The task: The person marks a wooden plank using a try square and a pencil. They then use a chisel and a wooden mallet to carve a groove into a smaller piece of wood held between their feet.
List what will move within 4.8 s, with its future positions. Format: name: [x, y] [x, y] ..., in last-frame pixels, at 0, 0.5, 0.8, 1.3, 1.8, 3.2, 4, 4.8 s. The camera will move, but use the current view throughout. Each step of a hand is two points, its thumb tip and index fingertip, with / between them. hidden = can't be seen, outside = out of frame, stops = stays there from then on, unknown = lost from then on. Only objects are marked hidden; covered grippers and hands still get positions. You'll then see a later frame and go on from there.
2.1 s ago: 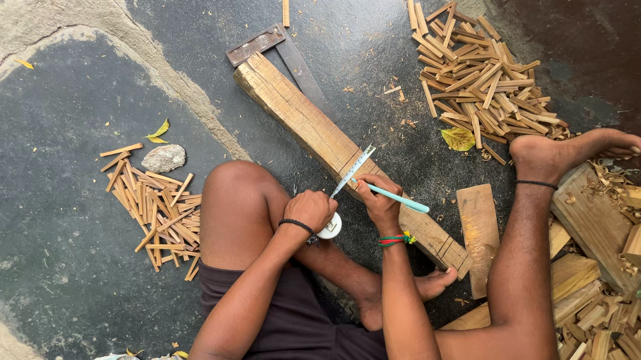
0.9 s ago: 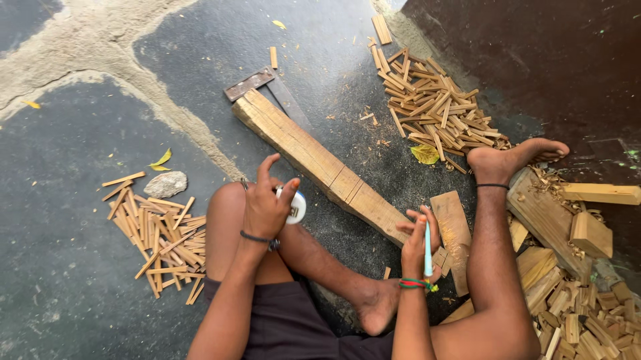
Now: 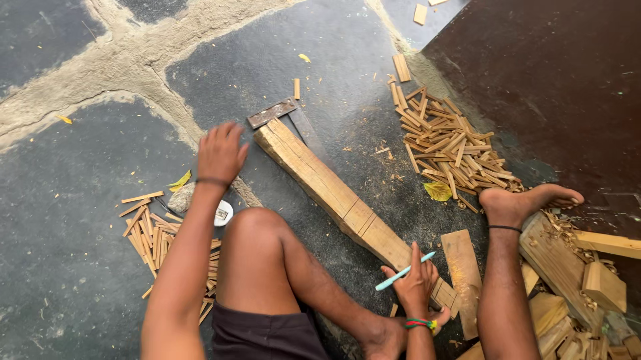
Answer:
light blue pen: [405, 271] [403, 269] [403, 263] [403, 267] [394, 244] [390, 240] [400, 232] [405, 215]
metal try square: [294, 112] [294, 112] [295, 105] [278, 73] [218, 81] [317, 130] [351, 169] [352, 169]
long marked wooden plank: [355, 213] [355, 213] [356, 208] [356, 213] [355, 184] [369, 165] [369, 171] [369, 171]
left hand: [245, 148]/[239, 131] [262, 127]/[251, 94] [260, 123]/[259, 101] [251, 91]/[232, 80] [206, 115]/[173, 106] [290, 130]/[275, 115] [331, 144]/[328, 142] [333, 144]/[327, 143]
right hand: [381, 268]/[415, 241] [382, 264]/[414, 242] [381, 261]/[413, 241] [379, 260]/[414, 243] [369, 239]/[406, 218] [368, 228]/[398, 215] [390, 213]/[402, 205] [397, 195]/[407, 188]

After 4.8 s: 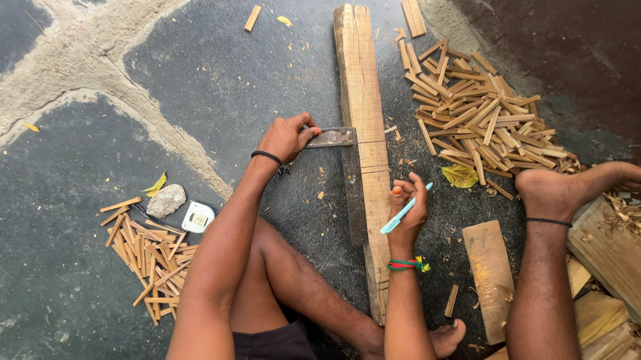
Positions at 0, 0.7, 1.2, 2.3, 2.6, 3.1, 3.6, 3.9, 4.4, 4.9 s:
light blue pen: [406, 209] [413, 190] [389, 172] [385, 168] [384, 165] [393, 181] [395, 178] [386, 164] [388, 164] [389, 180]
right hand: [394, 187]/[411, 175] [403, 164]/[391, 158] [371, 157]/[371, 148] [366, 152]/[366, 145] [366, 149]/[364, 143] [375, 167]/[370, 163] [377, 158]/[373, 153] [369, 148]/[365, 142] [370, 150]/[366, 146] [370, 166]/[366, 162]

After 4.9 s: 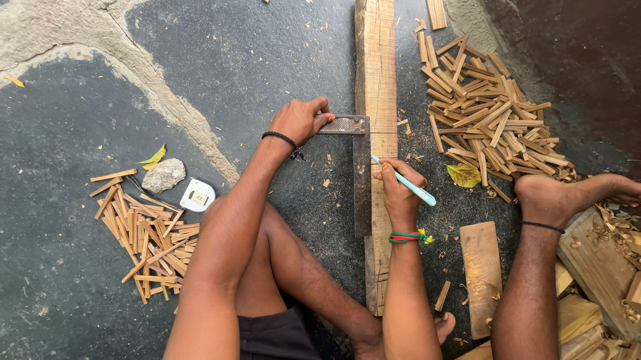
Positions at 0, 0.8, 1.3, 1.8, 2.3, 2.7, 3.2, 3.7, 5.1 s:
light blue pen: [404, 181] [404, 183] [416, 185] [456, 229] [457, 231] [444, 198] [425, 187] [418, 178] [416, 178]
metal try square: [362, 140] [361, 138] [360, 140] [351, 114] [377, 140] stops
left hand: [332, 117]/[325, 113] [331, 114]/[324, 113] [331, 117]/[324, 114] [304, 93]/[302, 97] [348, 113]/[338, 115] [350, 110]/[337, 109] [350, 112]/[339, 112] stops
right hand: [386, 164]/[382, 160] [385, 167]/[377, 164] [405, 165]/[395, 160] [459, 213]/[445, 206] [456, 208]/[448, 201] [442, 173]/[425, 168] [415, 166]/[418, 165] [411, 161]/[408, 154] [410, 162]/[410, 154]

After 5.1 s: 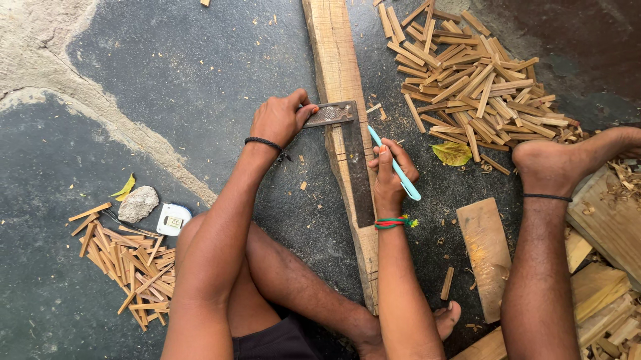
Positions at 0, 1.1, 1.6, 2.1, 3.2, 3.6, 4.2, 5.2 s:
light blue pen: [394, 163] [388, 160] [390, 153] [394, 163] [402, 175] [493, 221] [451, 279] outside
metal try square: [351, 128] [351, 128] [353, 129] [354, 127] [355, 126] [334, 102] [259, 56] [191, 140]
left hand: [316, 105]/[302, 106] [314, 107]/[302, 109] [315, 106]/[303, 108] [316, 106]/[303, 108] [315, 107]/[304, 110] [276, 86]/[271, 86] [189, 101]/[194, 104] [117, 186]/[111, 190]
right hand: [384, 147]/[384, 138] [374, 145]/[374, 137] [374, 136]/[373, 131] [378, 148]/[373, 144] [382, 161]/[377, 156] [493, 206]/[496, 192] [446, 265]/[456, 247] outside

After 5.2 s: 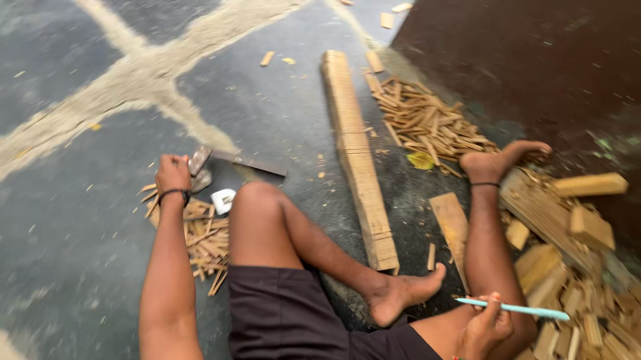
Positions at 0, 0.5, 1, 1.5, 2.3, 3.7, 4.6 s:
light blue pen: [513, 308] [402, 193] [221, 216] [118, 210] [118, 210] hidden hidden
metal try square: [220, 157] [117, 221] [124, 237] [122, 206] stops
long marked wooden plank: [357, 160] [357, 160] [357, 160] [362, 148] [323, 166] [400, 160] [400, 160]
left hand: [184, 156]/[176, 160] [133, 246]/[128, 255] [148, 275]/[134, 280] [123, 258]/[107, 257] [198, 255]/[177, 244] [337, 166]/[341, 154] [323, 176]/[318, 172]
right hand: [500, 292]/[483, 297] [386, 198]/[386, 216] [192, 234]/[209, 238] [354, 207]/[382, 197] [383, 202]/[404, 170] [554, 148]/[539, 164] outside

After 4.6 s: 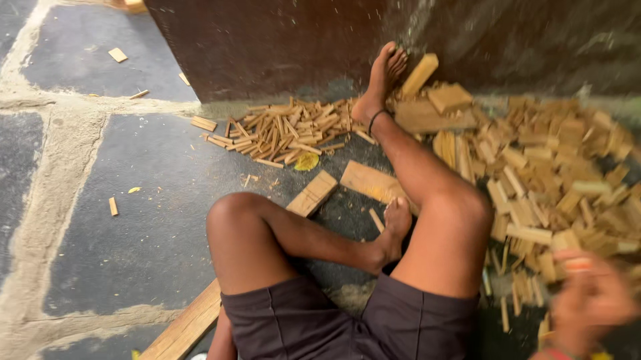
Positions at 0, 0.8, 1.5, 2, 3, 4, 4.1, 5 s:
long marked wooden plank: [220, 290] [220, 290] [220, 290] [220, 290] [220, 290] [220, 290] [220, 290] [181, 283]
wooden-handled chisel: hidden outside outside [527, 274] [296, 172] [293, 143] [296, 157] [321, 210]
dark wooden mallet: hidden [624, 308] [624, 308] [624, 308] [609, 280] [564, 253] [562, 247] [595, 321]
left hand: [263, 256]/[257, 256] [307, 235]/[303, 231] [286, 183]/[283, 177] [417, 226]/[420, 186] [312, 175]/[308, 169] [313, 150]/[302, 132] [325, 163]/[318, 133] [338, 242]/[350, 214]
right hand: [582, 272]/[564, 269] outside outside [497, 283]/[517, 285] [560, 276]/[575, 292] [377, 111]/[418, 79] [379, 113]/[418, 80] [378, 104]/[422, 72]

